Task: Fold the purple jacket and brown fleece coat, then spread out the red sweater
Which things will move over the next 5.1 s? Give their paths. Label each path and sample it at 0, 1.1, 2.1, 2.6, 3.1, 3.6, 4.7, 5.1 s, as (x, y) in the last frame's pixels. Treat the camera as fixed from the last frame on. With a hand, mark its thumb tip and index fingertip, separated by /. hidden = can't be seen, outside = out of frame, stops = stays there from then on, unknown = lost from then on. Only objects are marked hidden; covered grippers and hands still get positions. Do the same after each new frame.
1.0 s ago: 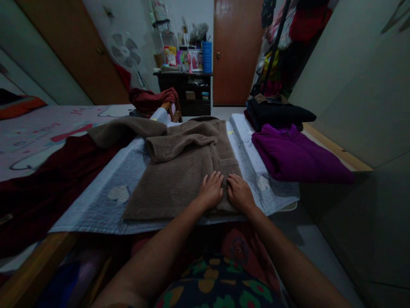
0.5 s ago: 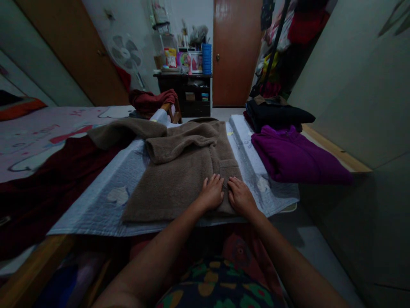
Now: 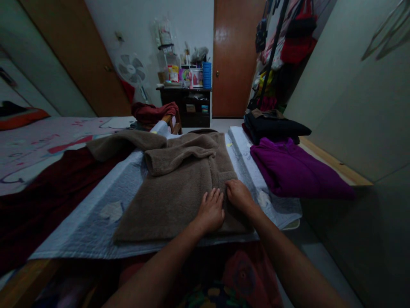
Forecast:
brown fleece coat: (183, 184) (188, 178) (188, 173) (188, 176) stops
left hand: (224, 210)/(223, 194) (175, 155)/(180, 155) (182, 151)/(177, 145) unknown
right hand: (228, 187)/(224, 187) (216, 153)/(214, 155) (213, 143)/(211, 142) (214, 141)/(212, 139) (219, 143)/(216, 148) (216, 163)/(215, 158) (228, 171)/(233, 165) (230, 175)/(232, 167)

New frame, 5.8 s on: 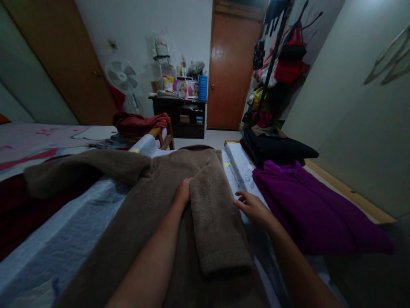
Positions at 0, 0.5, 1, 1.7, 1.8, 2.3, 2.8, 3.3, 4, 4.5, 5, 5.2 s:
brown fleece coat: (176, 210) (178, 203) (179, 200) stops
left hand: (196, 186)/(199, 182) (198, 177)/(198, 176) (197, 177)/(199, 178) (199, 177)/(200, 180) (200, 178)/(200, 180) (200, 180)/(200, 179) (197, 176)/(197, 176) (200, 182)/(200, 178) (211, 186)/(214, 177) (213, 192)/(213, 180) stops
right hand: (233, 201)/(232, 196) (208, 174)/(210, 165) (211, 163)/(211, 159) unknown

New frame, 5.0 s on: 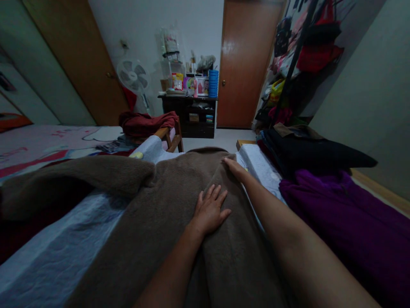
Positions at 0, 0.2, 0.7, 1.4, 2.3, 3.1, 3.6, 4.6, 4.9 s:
brown fleece coat: (185, 214) (184, 214) (185, 215) (185, 213) (186, 212) (183, 216) (182, 215) (175, 237) (175, 237)
left hand: (229, 211)/(228, 193) (227, 208)/(226, 190) (220, 199)/(217, 185) (229, 209)/(224, 189) unknown
right hand: (225, 159)/(222, 160) (235, 160)/(229, 163) (219, 171)/(220, 163) (215, 168)/(218, 162) (216, 164)/(223, 158) (215, 177)/(216, 171) (215, 174)/(217, 167) (227, 224)/(226, 206) (231, 264)/(230, 234)

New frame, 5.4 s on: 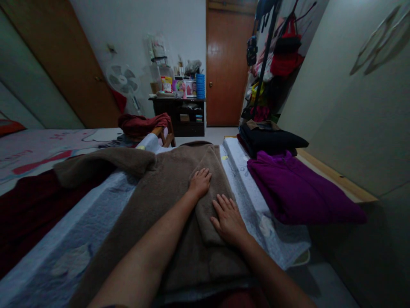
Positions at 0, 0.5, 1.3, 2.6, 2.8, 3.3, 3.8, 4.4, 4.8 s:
left hand: (209, 181)/(212, 174) (214, 212)/(215, 199) (215, 226)/(216, 209) (210, 230)/(205, 207) (209, 230)/(205, 208) (209, 230)/(206, 209) stops
right hand: (212, 217)/(212, 201) (222, 213)/(216, 203) (217, 218)/(217, 204) (217, 221)/(208, 210) (216, 221)/(211, 208) (213, 210)/(209, 201) (214, 204)/(212, 194) (221, 225)/(217, 210) (223, 228)/(218, 213)

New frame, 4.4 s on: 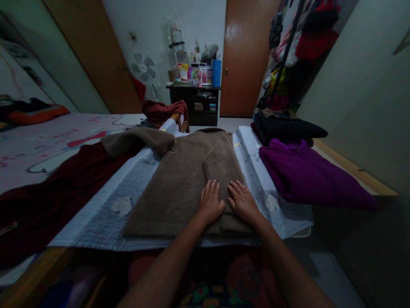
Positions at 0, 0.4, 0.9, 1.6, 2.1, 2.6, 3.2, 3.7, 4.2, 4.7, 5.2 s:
left hand: (221, 201)/(219, 185) (221, 201)/(220, 185) (221, 200)/(222, 187) (221, 200)/(222, 187) (221, 200)/(222, 186) (221, 200)/(222, 187) (227, 202)/(222, 187) (224, 200)/(222, 187) (223, 200)/(223, 187) (223, 200)/(222, 187) (218, 184)/(216, 173)
right hand: (230, 198)/(227, 186) (232, 200)/(228, 188) (237, 202)/(230, 195) (233, 212)/(229, 211) (243, 201)/(243, 203) (255, 201)/(251, 198) (234, 204)/(232, 191) (233, 194)/(230, 184) (225, 186)/(229, 175) stops

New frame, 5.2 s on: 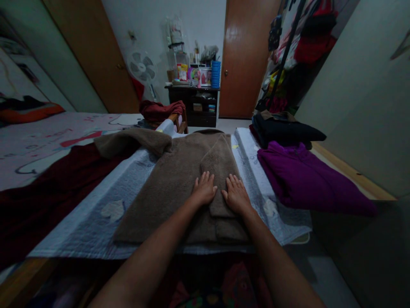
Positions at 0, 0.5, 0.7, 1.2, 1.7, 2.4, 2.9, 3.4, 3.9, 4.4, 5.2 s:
left hand: (216, 187)/(214, 176) (216, 176)/(211, 167) (216, 181)/(213, 171) (218, 200)/(214, 183) stops
right hand: (223, 191)/(227, 179) (223, 191)/(227, 179) (223, 191)/(226, 179) (223, 191)/(223, 179) (219, 187)/(219, 176) (218, 192)/(213, 180) (222, 169)/(225, 162) (223, 169)/(225, 163) (225, 188)/(227, 177) (222, 200)/(219, 187) (226, 171)/(228, 162)

